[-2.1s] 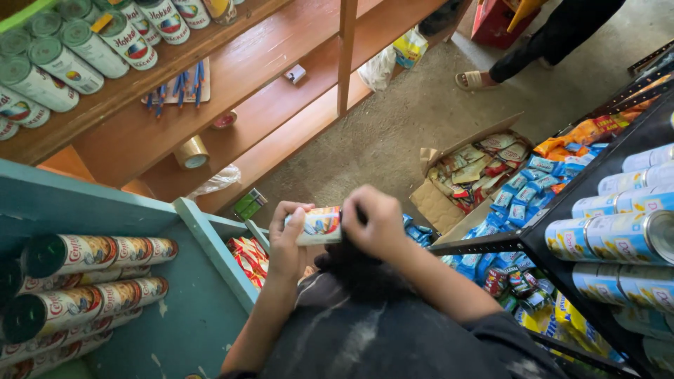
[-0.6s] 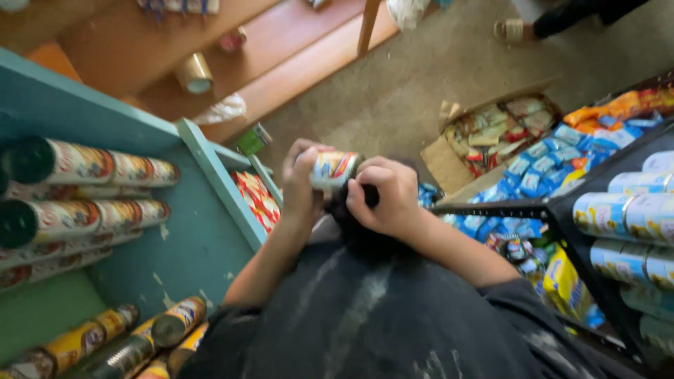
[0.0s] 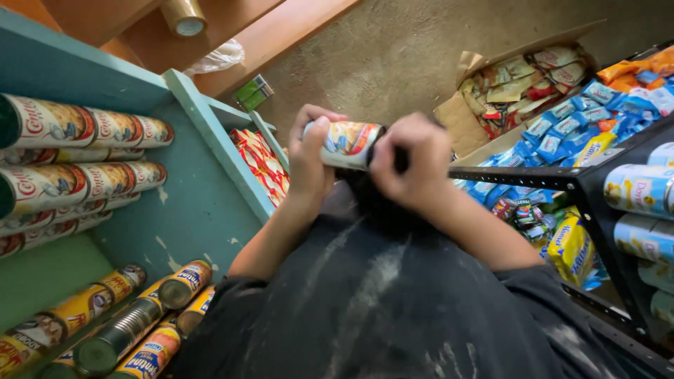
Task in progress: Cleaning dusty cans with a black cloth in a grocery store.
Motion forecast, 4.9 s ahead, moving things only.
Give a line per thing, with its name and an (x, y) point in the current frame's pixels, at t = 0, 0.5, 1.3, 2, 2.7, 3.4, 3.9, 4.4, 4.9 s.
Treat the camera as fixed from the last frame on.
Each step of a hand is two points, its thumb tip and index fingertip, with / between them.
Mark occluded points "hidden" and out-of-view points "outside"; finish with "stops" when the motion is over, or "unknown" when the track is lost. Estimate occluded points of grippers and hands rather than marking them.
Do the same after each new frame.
white Century tuna can with green lid: (345, 144) (349, 157) (340, 151) (344, 157) (340, 154) (334, 144) (335, 144) (336, 135) (279, 152)
black cloth: (384, 192) (397, 182) (377, 196) (381, 190) (376, 187) (365, 188) (369, 176) (387, 154) (338, 174)
left hand: (325, 120)/(335, 121) (329, 139)/(337, 138) (325, 130)/(335, 131) (334, 140)/(342, 139) (328, 137)/(335, 135) (318, 126)/(326, 125) (321, 127)/(328, 126) (336, 126)/(288, 108) (298, 158)/(252, 152)
right hand: (379, 143)/(390, 148) (395, 123)/(405, 118) (378, 154)/(384, 152) (391, 124)/(399, 119) (387, 128)/(394, 124) (376, 130)/(383, 126) (375, 124)/(380, 119) (360, 153)/(332, 114) (314, 162)/(276, 136)

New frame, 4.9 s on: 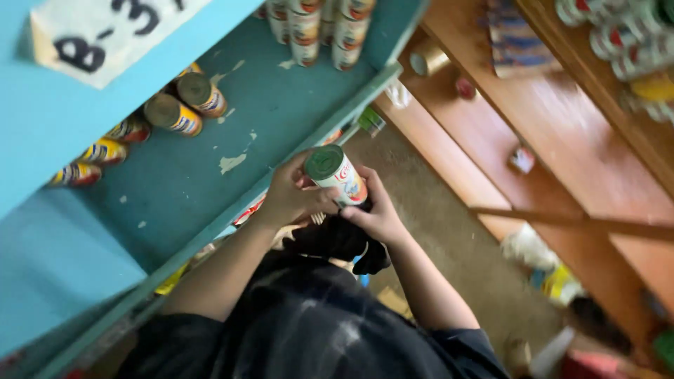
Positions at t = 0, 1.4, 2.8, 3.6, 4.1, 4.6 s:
white Century tuna can with green lid: (337, 177) (275, 109) (289, 111) (425, 127) stops
black cloth: (339, 240) (333, 201) (346, 213) (455, 293) (579, 300) outside
left hand: (339, 200)/(327, 156) (292, 129)/(264, 103) (292, 136)/(268, 111) (440, 230)/(429, 244) (498, 259)/(495, 259) (576, 268)/(578, 265)
right hand: (341, 215)/(350, 170) (300, 211)/(302, 181) (312, 217)/(313, 184) (454, 267)/(460, 265) (654, 302)/outside outside

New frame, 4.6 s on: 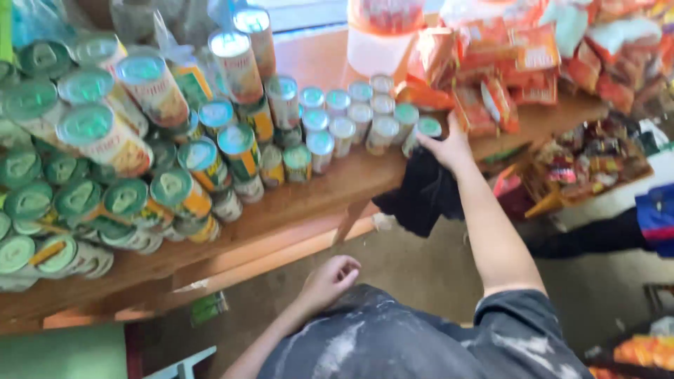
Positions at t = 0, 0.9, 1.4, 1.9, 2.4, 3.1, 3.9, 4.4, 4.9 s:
black cloth: (423, 192) (360, 290) (281, 348) outside outside outside outside outside outside
white Century tuna can with green lid: (422, 136) (302, 285) outside outside outside outside outside outside outside
left hand: (356, 277)/(357, 269) (327, 305)/(311, 263) (275, 372)/(263, 337) outside/(260, 352) outside outside outside/(271, 378) outside outside
right hand: (413, 135)/(448, 109) (344, 270)/(352, 230) (275, 372)/(264, 349) outside outside outside outside outside outside

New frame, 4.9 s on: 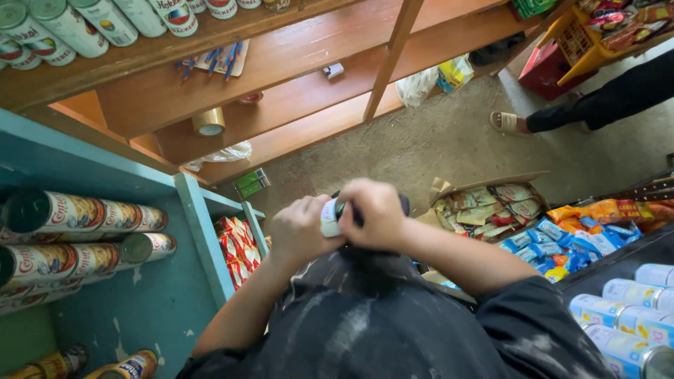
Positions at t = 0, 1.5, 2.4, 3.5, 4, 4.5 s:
black cloth: (373, 248) (348, 223) (342, 224) (377, 222) (384, 202) (399, 194)
white Century tuna can with green lid: (330, 219) hidden hidden (338, 225) (364, 214) (374, 197)
left hand: (351, 234)/(328, 200) (329, 234)/(323, 196) (333, 228)/(313, 191) (366, 233)/(353, 190) (365, 196)/(365, 157) (370, 173)/(375, 170)
right hand: (344, 206)/(341, 198) (383, 360)/(378, 341) outside (492, 311)/(491, 315) (371, 227)/(384, 177) (385, 187)/(384, 173)

